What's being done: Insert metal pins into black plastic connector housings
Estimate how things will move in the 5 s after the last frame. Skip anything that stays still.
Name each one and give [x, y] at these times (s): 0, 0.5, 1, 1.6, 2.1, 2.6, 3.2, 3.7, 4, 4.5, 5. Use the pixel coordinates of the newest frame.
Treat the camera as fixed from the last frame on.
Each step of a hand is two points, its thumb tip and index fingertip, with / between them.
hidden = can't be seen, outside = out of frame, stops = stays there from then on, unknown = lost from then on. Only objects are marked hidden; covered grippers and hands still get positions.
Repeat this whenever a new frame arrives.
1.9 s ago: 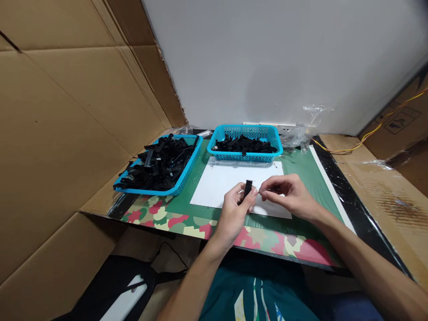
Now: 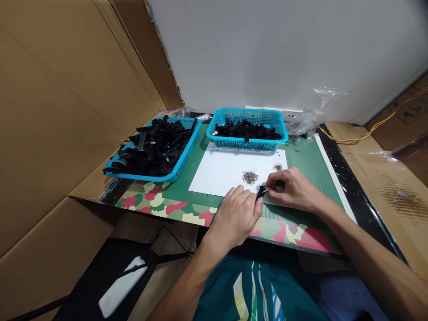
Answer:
black plastic connector housing: [260, 193] [260, 192] [260, 192] [261, 191] [260, 193] [260, 192] [239, 179] stops
thin metal rod tool: [266, 190] [268, 189] [269, 182] [271, 172] [270, 173] [269, 173] hidden hidden hidden hidden hidden
left hand: [262, 200]/[257, 213] [261, 199]/[254, 213] [259, 197]/[253, 212] [260, 196]/[254, 212] [260, 198]/[255, 212] [259, 198]/[254, 212] [243, 184]/[246, 180] [241, 184]/[248, 185] [242, 185]/[248, 190] [244, 187]/[248, 188] [242, 190]/[248, 188]
right hand: [273, 191]/[269, 194] [272, 190]/[266, 193] [269, 171]/[268, 174] [263, 176]/[268, 182] [262, 177]/[269, 183] [260, 179]/[268, 185] [260, 178]/[258, 182] [264, 173]/[262, 176] [264, 169]/[263, 172] [254, 179]/[255, 182] [260, 179]/[260, 182]

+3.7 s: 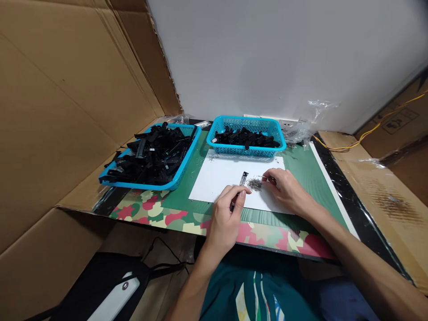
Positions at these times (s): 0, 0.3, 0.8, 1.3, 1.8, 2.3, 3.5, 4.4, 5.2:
black plastic connector housing: [241, 185] [242, 185] [240, 183] [240, 185] [245, 186] [241, 184] [253, 186] [257, 192] [257, 199]
thin metal rod tool: hidden hidden hidden hidden hidden hidden [263, 212] [266, 205] [263, 187]
left hand: [244, 191]/[251, 192] [246, 192]/[251, 197] [248, 195]/[251, 195] [245, 197]/[251, 195] [251, 197]/[254, 200] [246, 192]/[251, 195] [251, 197]/[257, 178] [250, 195]/[259, 187] [252, 203]/[253, 200]
right hand: [266, 180]/[263, 183] [266, 176]/[265, 178] [257, 186]/[257, 189] [262, 186]/[262, 189] [256, 194]/[257, 198] [257, 194]/[253, 197] [258, 199]/[257, 207] [262, 194]/[256, 201] [266, 181]/[256, 180]

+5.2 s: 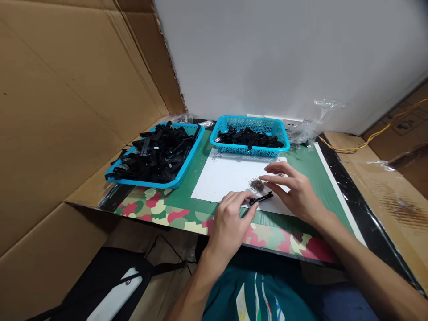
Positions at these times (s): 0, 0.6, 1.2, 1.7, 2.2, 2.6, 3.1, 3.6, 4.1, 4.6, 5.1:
black plastic connector housing: [259, 199] [254, 200] [258, 203] [258, 193] [249, 125] [258, 130] hidden hidden hidden hidden hidden
black plastic connector housing: hidden hidden hidden hidden hidden hidden hidden hidden hidden [225, 168] [249, 187]
thin metal rod tool: [265, 188] [263, 177] [262, 185] hidden hidden hidden hidden hidden hidden hidden hidden
left hand: [254, 204]/[255, 201] [252, 202]/[255, 197] [255, 207]/[261, 203] [251, 201]/[255, 192] [251, 128]/[251, 123] [265, 132]/[263, 129] [171, 139]/[173, 142] [169, 161]/[169, 161] [165, 148]/[164, 150] [225, 171]/[226, 169] [258, 182]/[258, 194]
right hand: [268, 181]/[259, 180] [257, 185]/[256, 193] [257, 193]/[257, 202] [288, 151]/[280, 152] [285, 162]/[280, 165] [286, 171]/[286, 175] [285, 175]/[289, 179] [291, 162]/[292, 166] [291, 166]/[294, 171] [277, 185]/[284, 189] [271, 196]/[273, 197]

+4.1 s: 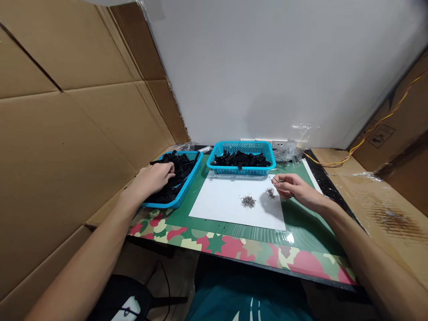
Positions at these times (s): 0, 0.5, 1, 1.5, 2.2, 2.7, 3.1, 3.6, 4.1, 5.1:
black plastic connector housing: hidden [217, 188] [237, 204] [238, 206] [253, 215] stops
left hand: [172, 173]/[171, 175] [217, 191]/[218, 189] [244, 199]/[246, 210] [250, 202]/[248, 210] [254, 223]/[261, 215] [254, 226]/[261, 223] [256, 224]/[261, 222] [254, 220]/[259, 220] stops
right hand: [273, 183]/[279, 187] [260, 201]/[269, 204] [257, 212]/[260, 212] [251, 209]/[252, 210] [263, 204]/[267, 207] [265, 213]/[268, 216] [265, 211]/[268, 214] [263, 210]/[268, 215] [265, 198]/[261, 202] [252, 203]/[264, 205]

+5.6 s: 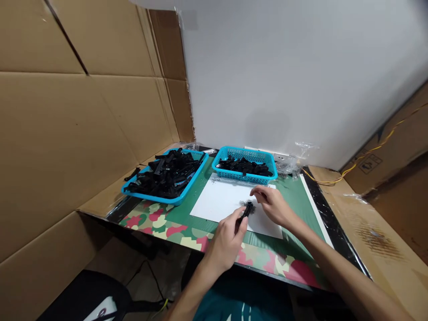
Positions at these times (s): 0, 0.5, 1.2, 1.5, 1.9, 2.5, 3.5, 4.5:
black plastic connector housing: [244, 214] [221, 200] [235, 204] [234, 203] [237, 205] [240, 207] [240, 221] [246, 222]
thin metal rod tool: hidden hidden hidden hidden [250, 224] [249, 229] [254, 222] [254, 198]
left hand: [246, 217]/[247, 207] [229, 208]/[230, 210] [239, 213]/[244, 219] [239, 211]/[243, 218] [238, 214]/[233, 200] [239, 217]/[239, 198] [247, 222]/[246, 219] [249, 225]/[250, 220]
right hand: [254, 193]/[250, 197] [242, 201]/[242, 202] [239, 211]/[241, 214] [242, 212]/[242, 215] [245, 217]/[245, 223] [245, 220]/[245, 227] [254, 217]/[251, 222] [247, 207]/[249, 207]

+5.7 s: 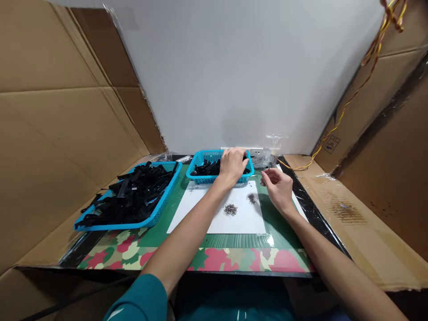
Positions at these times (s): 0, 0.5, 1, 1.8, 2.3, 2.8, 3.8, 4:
black plastic connector housing: hidden hidden hidden [217, 207] [230, 212] [224, 218] [221, 217] [220, 218]
left hand: [247, 159]/[246, 157] [187, 165]/[189, 165] [153, 177]/[150, 176] [214, 214]/[216, 209] [231, 222]/[235, 218] [228, 222]/[230, 230] stops
right hand: [261, 171]/[262, 175] [257, 191]/[258, 196] [256, 199]/[259, 200] [258, 201]/[261, 202] [237, 216]/[243, 215] [229, 228]/[232, 229] [228, 226]/[231, 226] [228, 223]/[230, 225]

